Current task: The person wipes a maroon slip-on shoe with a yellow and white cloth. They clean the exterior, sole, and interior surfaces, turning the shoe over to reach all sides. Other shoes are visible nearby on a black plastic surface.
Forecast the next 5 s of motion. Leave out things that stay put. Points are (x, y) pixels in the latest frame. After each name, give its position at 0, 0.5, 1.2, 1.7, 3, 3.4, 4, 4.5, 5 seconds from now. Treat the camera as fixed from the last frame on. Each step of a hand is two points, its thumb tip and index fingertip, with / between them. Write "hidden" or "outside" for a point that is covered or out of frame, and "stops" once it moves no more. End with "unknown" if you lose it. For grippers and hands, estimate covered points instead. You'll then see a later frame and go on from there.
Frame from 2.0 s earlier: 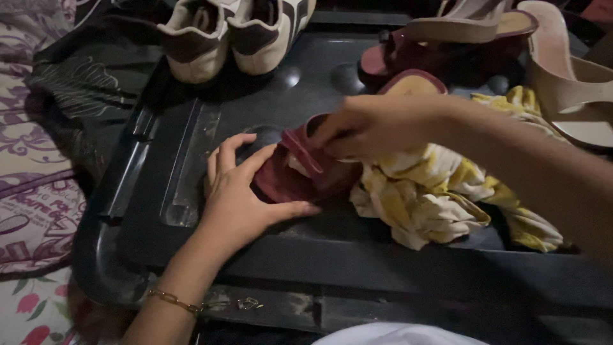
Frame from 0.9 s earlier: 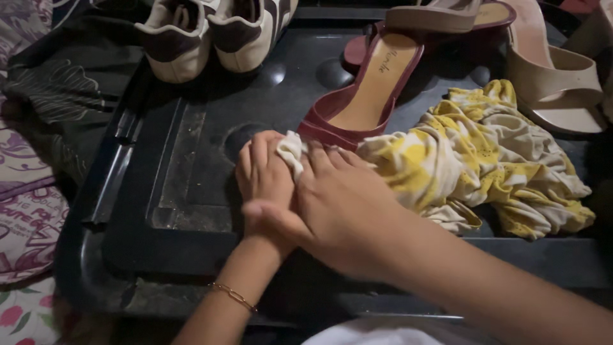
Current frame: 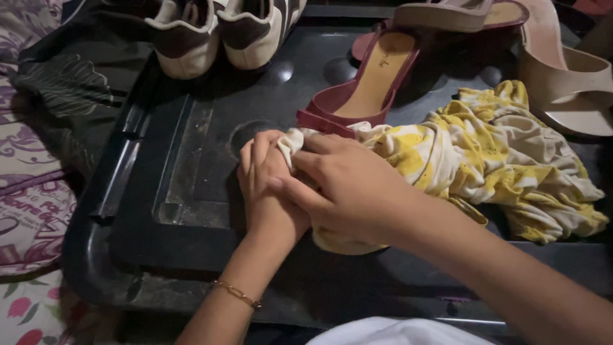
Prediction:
maroon heeled slip-on shoe: (356, 105) (332, 145) (321, 158) (321, 158) (341, 144) (340, 155) (341, 149) (341, 142) (350, 136)
yellow and white cloth: (460, 163) (474, 164) (481, 160) (474, 162) (468, 173) (468, 164) (458, 152) (486, 150) (472, 164)
left hand: (314, 166)/(296, 144) (298, 219)/(262, 149) (364, 119)/(318, 66) (366, 99)/(331, 76) (347, 170)/(288, 111) (301, 205)/(260, 156) (292, 145)/(288, 129) (307, 163)/(313, 131) (299, 164)/(314, 132)
right hand: (280, 194)/(305, 182) (415, 173)/(388, 134) (354, 167)/(332, 137) (368, 148)/(353, 118) (408, 91)/(403, 68) (442, 88)/(455, 84) (281, 161)/(260, 106) (379, 111)/(369, 100) (449, 59)/(451, 35)

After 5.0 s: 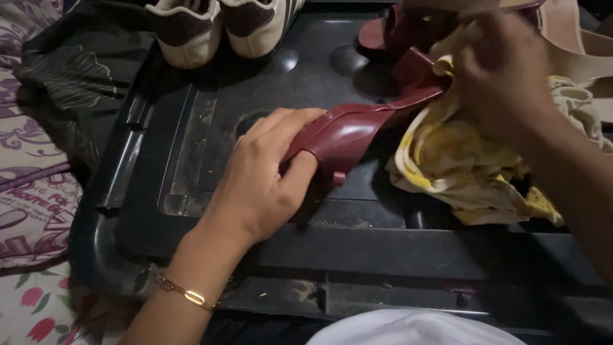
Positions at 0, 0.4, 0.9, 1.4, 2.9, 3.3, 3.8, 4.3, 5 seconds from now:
maroon heeled slip-on shoe: (359, 123) (346, 134) (368, 129) (368, 129) (368, 129) (368, 129) (345, 117) (379, 96) (356, 109)
yellow and white cloth: (484, 153) (494, 135) (514, 141) (488, 158) (500, 148) (472, 162) (477, 165) (478, 144) (499, 160)
left hand: (305, 154)/(320, 121) (333, 97)/(331, 101) (331, 9)/outside (302, 12)/(364, 23) (278, 136)/(258, 104) (322, 161)/(284, 107) (260, 148)/(262, 115) (270, 135)/(269, 120) (277, 128)/(269, 113)
right hand: (461, 42)/(465, 17) (361, 123)/(363, 87) (374, 84)/(375, 14) (438, 65)/(407, 26) (340, 143)/(319, 117) (453, 94)/(437, 75) (425, 93)/(416, 67) (292, 131)/(260, 109) (515, 96)/(503, 83)

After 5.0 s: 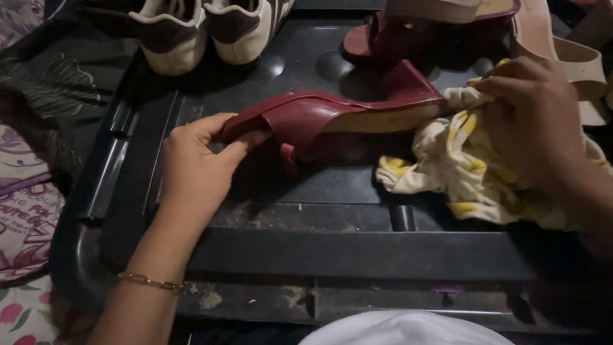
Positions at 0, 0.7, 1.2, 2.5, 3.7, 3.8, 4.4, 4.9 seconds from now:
maroon heeled slip-on shoe: (337, 117) (359, 103) (307, 109) (333, 116) (310, 122) (309, 117) (331, 82) (314, 96)
yellow and white cloth: (479, 163) (428, 176) (411, 189) (429, 166) (418, 159) (412, 156) (429, 166) (424, 184)
left hand: (262, 135)/(254, 120) (248, 137)/(247, 127) (275, 124)/(263, 105) (269, 141)/(269, 120) (254, 138)/(245, 127) (254, 134)/(245, 124) (250, 127)/(270, 146) (285, 155)/(301, 156)
right hand: (492, 101)/(480, 89) (252, 138)/(224, 86) (371, 98)/(363, 73) (373, 85)/(397, 87) (444, 35)/(440, 40) (463, 26)/(456, 20) (273, 184)/(251, 163) (363, 121)/(352, 115)

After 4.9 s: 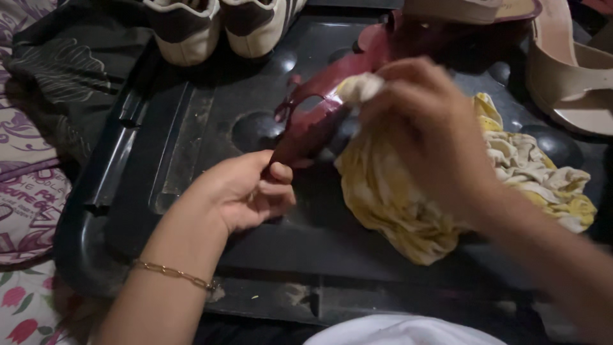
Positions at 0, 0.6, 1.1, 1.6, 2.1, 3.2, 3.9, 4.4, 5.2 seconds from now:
maroon heeled slip-on shoe: (330, 91) (316, 112) (327, 88) (328, 84) (339, 81) (333, 88) (353, 94) (382, 93) (387, 87)
yellow and white cloth: (441, 187) (451, 169) (449, 165) (416, 162) (422, 167) (418, 156) (421, 176) (468, 165) (481, 165)
left hand: (295, 150)/(312, 153) (260, 122)/(287, 154) (299, 124)/(268, 92) (312, 116)/(293, 86) (339, 97)/(318, 82) (311, 82)/(294, 74) (321, 88)/(311, 84) (283, 90)/(280, 84) (274, 74)/(280, 89)
right hand: (380, 119)/(369, 111) (344, 138)/(290, 102) (355, 120)/(291, 76) (381, 50)/(359, 26) (369, 70)/(357, 30) (391, 18)/(394, 30) (410, 71)/(433, 95) (270, 108)/(260, 59) (330, 120)/(305, 78)

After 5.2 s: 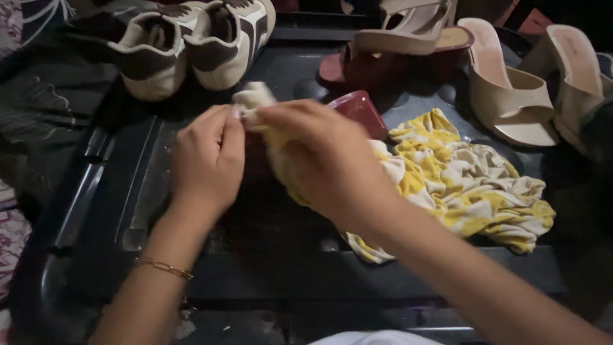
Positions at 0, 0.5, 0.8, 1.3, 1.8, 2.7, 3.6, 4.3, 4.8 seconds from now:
maroon heeled slip-on shoe: (340, 115) (291, 134) (320, 121) (295, 132) (278, 136) (284, 133) (276, 134) (331, 117) (252, 157)
yellow and white cloth: (421, 182) (425, 184) (421, 188) (429, 184) (421, 187) (416, 185) (412, 184) (387, 183) (403, 184)
left hand: (234, 108)/(242, 121) (236, 113)/(250, 119) (235, 113)/(240, 127) (230, 117)/(248, 122) (226, 118)/(243, 123) (221, 118)/(241, 121) (213, 133)/(223, 137) (208, 155)/(232, 150) (218, 151)/(245, 152)
right hand: (288, 148)/(261, 113) (345, 142)/(321, 106) (273, 175)/(249, 134) (350, 138)/(342, 112) (327, 143)/(311, 114) (332, 135)/(320, 85) (311, 121)/(297, 90) (243, 141)/(221, 105) (320, 132)/(298, 98)

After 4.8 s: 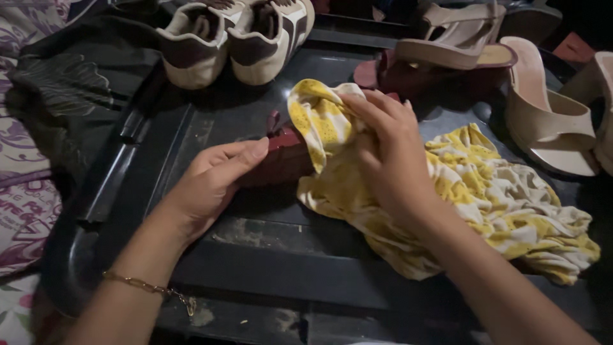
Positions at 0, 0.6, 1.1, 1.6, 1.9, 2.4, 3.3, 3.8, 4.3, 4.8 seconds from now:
maroon heeled slip-on shoe: (292, 153) (363, 125) (377, 120) (313, 135) (324, 132) (333, 133) (300, 156) (282, 154) (315, 151) (313, 130)
yellow and white cloth: (445, 196) (453, 196) (448, 196) (443, 198) (440, 191) (459, 197) (453, 198) (455, 195) (455, 174) (415, 181)
left hand: (262, 143)/(284, 148) (263, 141)/(283, 160) (262, 139)/(285, 160) (258, 128)/(283, 137) (268, 131)/(293, 139) (266, 132)/(285, 144) (238, 117)/(267, 129) (302, 187)/(251, 131) (302, 185)/(239, 122) (284, 180)/(260, 140)
right hand: (363, 135)/(346, 99) (281, 148)/(280, 123) (322, 145)/(296, 117) (369, 91)/(363, 82) (396, 84)/(392, 74) (387, 128)/(401, 92) (342, 123)/(360, 83) (345, 198)/(336, 126) (375, 69)/outside (267, 177)/(256, 152)

